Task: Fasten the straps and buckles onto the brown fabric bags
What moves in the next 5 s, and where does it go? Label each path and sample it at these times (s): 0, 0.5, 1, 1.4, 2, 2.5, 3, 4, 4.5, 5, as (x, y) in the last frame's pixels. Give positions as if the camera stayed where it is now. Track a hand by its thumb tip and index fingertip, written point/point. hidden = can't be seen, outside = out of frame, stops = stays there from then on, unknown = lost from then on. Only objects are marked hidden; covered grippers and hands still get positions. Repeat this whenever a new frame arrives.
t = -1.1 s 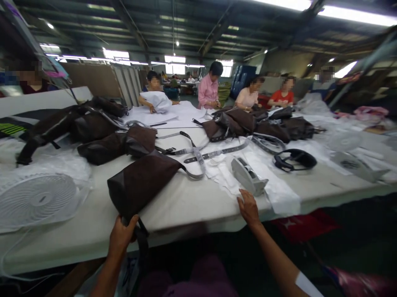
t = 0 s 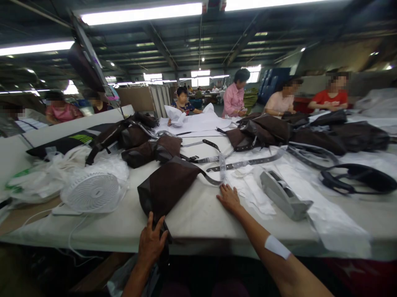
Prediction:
small white tissue paper piece: hidden (240, 199) (218, 220) (208, 227) (204, 240) (218, 249) (213, 251) (201, 253) (202, 242) (202, 238)
left hand: (163, 229)/(164, 217) (164, 229)/(164, 217) (165, 230)/(163, 217) (202, 238)/(199, 226) (199, 245)/(204, 243) (198, 251)/(196, 242) (208, 262)/(211, 263) (175, 241)/(168, 228) (170, 227)/(167, 225) unknown
right hand: (219, 195)/(221, 187) (248, 200)/(246, 193) (221, 240)/(217, 226) (213, 218)/(218, 220) (210, 231)/(215, 230) (214, 230)/(213, 226) unknown

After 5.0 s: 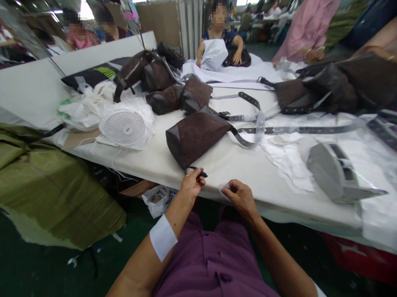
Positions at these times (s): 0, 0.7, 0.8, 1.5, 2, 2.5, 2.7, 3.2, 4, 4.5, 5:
small white tissue paper piece: (225, 191) (211, 197) (210, 197) (208, 197) (206, 196) (198, 177) (198, 173) (182, 172) (179, 171) (177, 169) (176, 169)
right hand: (223, 189)/(226, 192) (207, 191)/(211, 193) (207, 192)/(210, 194) (202, 190)/(207, 193) (202, 185)/(203, 190) (200, 168)/(203, 175) (197, 164)/(198, 170) (177, 164)/(179, 165) (174, 162)/(176, 162) stops

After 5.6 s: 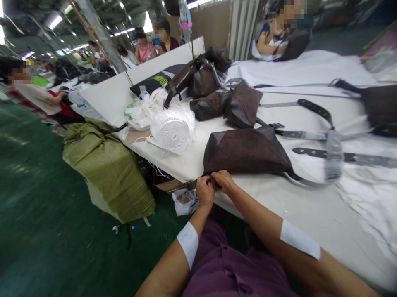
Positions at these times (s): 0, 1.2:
left hand: (209, 182)/(213, 179) (217, 189)/(212, 178)

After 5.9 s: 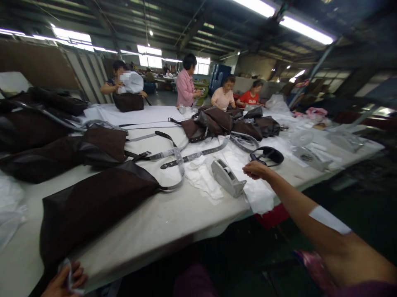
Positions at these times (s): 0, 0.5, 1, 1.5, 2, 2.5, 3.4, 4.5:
brown fabric bag with strap: hidden hidden (109, 197) (101, 208) (92, 213) (91, 213) (95, 209) (88, 213)
small white tissue paper piece: hidden hidden (68, 282) outside outside outside outside outside
strip of clear tape: (242, 172) (246, 185) (185, 222) (64, 294) outside (58, 296) hidden hidden
right hand: (243, 171)/(245, 173) (248, 188)/(248, 188) unknown

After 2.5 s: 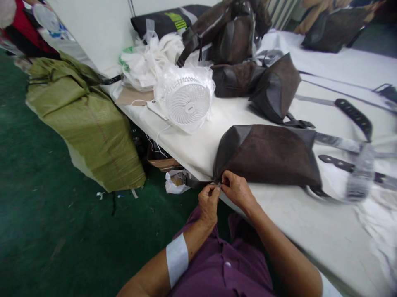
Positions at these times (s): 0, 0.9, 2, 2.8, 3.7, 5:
small white tissue paper piece: (219, 186) (221, 199) (226, 201) (234, 194) (228, 189) (230, 193)
left hand: (219, 188)/(219, 191) (224, 186)/(221, 189) (231, 188)/(227, 186) (224, 191)/(225, 193) (228, 187)/(224, 192) (226, 199)/(226, 194)
right hand: (225, 186)/(225, 184) (227, 186)/(223, 185) (229, 188)/(224, 192) (229, 185)/(230, 193) (230, 185)/(231, 189) (228, 188)/(229, 194)

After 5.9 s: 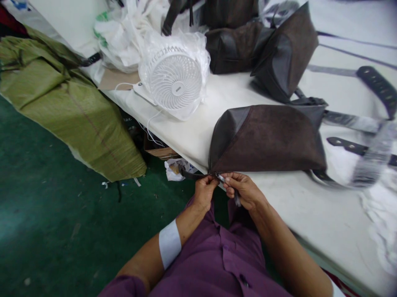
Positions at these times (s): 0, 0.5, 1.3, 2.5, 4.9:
brown fabric bag with strap: (267, 139) (268, 138) (275, 140) (288, 148) outside
small white tissue paper piece: (227, 185) (224, 184) (229, 183) (223, 198) hidden
left hand: (220, 179)/(219, 180) (218, 182)/(217, 187) (223, 179)/(225, 181) (208, 195)/(216, 191) (293, 54)/(281, 49)
right hand: (224, 179)/(221, 178) (223, 181)/(220, 177) (230, 182)/(228, 185) (216, 177)/(213, 180) outside

